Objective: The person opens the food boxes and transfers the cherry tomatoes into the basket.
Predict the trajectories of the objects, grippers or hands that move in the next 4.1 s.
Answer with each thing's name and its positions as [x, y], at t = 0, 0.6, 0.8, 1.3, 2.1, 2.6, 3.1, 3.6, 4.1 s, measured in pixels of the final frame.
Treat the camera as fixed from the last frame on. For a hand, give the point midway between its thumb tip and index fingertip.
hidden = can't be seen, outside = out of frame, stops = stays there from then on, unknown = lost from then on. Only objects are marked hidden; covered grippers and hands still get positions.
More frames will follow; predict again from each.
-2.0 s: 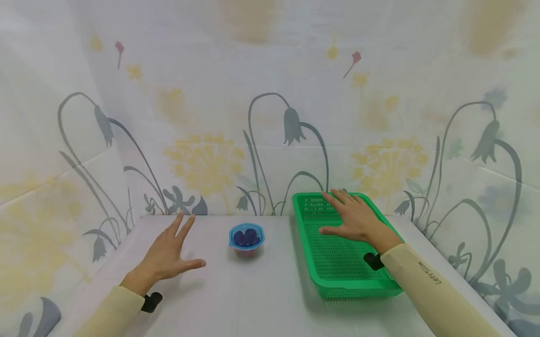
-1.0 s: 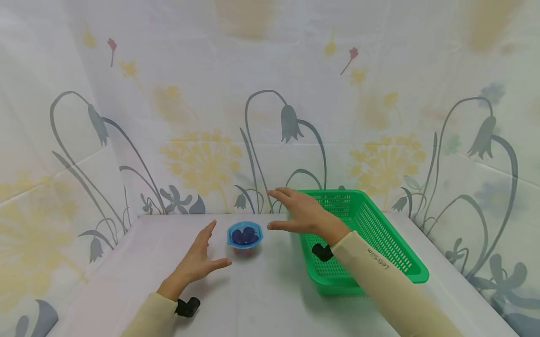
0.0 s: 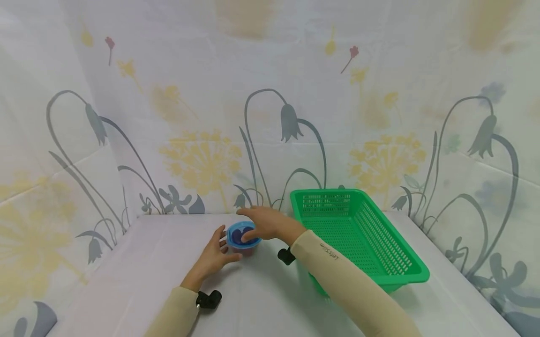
blue plastic lid: [242, 235] [241, 236] [241, 235] [240, 233] [228, 235] [230, 232] stops
small clear food box: [244, 248] [242, 247] [241, 246] [239, 244] [228, 244] [229, 243] stops
right hand: [243, 225] [240, 234] [239, 235] [239, 236] [227, 241] [233, 242] [237, 240] stops

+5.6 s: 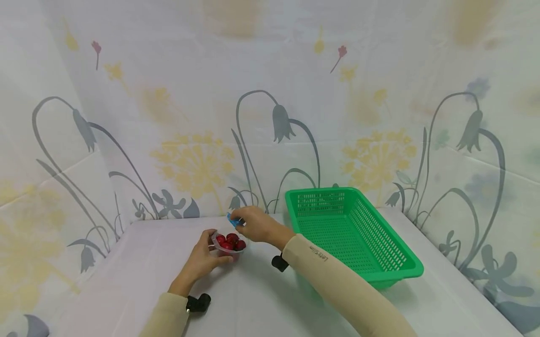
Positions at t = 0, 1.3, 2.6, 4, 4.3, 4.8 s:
blue plastic lid: [235, 221] [238, 222] [259, 255] [255, 268] stops
small clear food box: [229, 245] [220, 245] [217, 243] [233, 241] stops
red cherry tomato: [230, 243] [222, 242] [218, 240] [236, 239] stops
red cherry tomato: [225, 245] [218, 246] [214, 246] [230, 244] stops
left hand: [228, 242] [220, 242] [216, 242] [232, 240] stops
right hand: [236, 223] [247, 215] [268, 247] [269, 266] [268, 267] [265, 261]

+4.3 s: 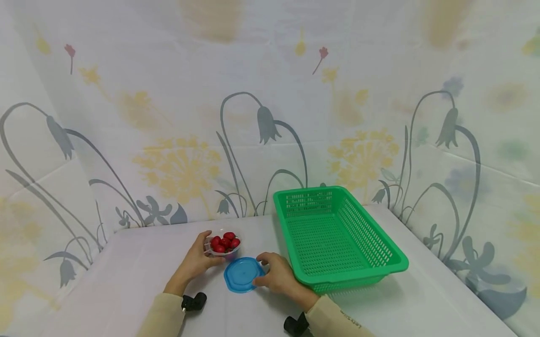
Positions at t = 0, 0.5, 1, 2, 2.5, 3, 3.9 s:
right hand: [258, 269] [255, 264] [245, 257] [230, 232] [231, 228] [230, 234] [230, 242]

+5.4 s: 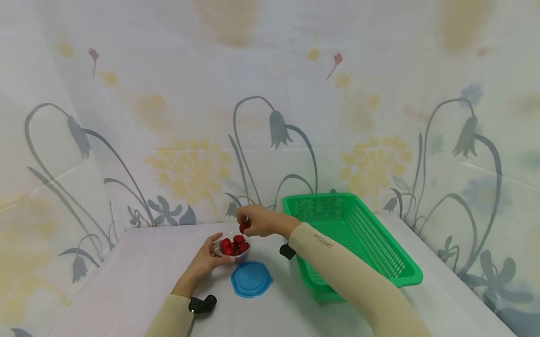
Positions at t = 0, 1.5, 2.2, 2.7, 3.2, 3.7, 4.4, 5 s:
red cherry tomato: [243, 227] [302, 226] [303, 237] [303, 241] stops
right hand: [244, 229] [303, 228] [304, 238] [305, 239] [304, 235] [300, 216] [257, 213] [237, 235]

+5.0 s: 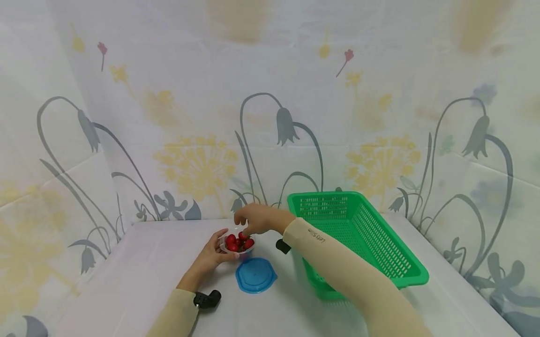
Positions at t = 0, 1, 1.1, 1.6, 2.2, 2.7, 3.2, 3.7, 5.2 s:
red cherry tomato: [233, 247] [232, 248] [232, 248] [232, 245] [232, 241] [239, 229] [275, 213] [308, 213] [324, 238]
right hand: [242, 231] [235, 251] [235, 251] [234, 246] [234, 243] [242, 231] [275, 215] [309, 214] [323, 238]

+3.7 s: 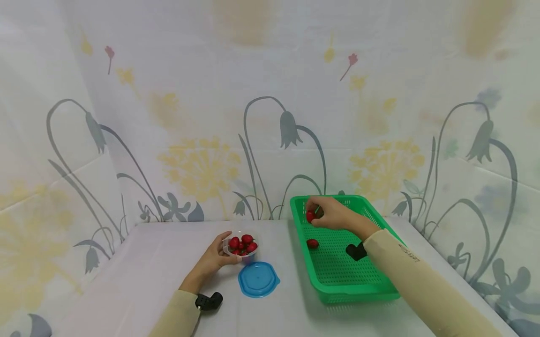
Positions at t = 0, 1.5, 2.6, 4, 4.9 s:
red cherry tomato: [310, 216] [326, 241] [322, 246] stops
right hand: [312, 217] [326, 241] [316, 230] [253, 231] [245, 245]

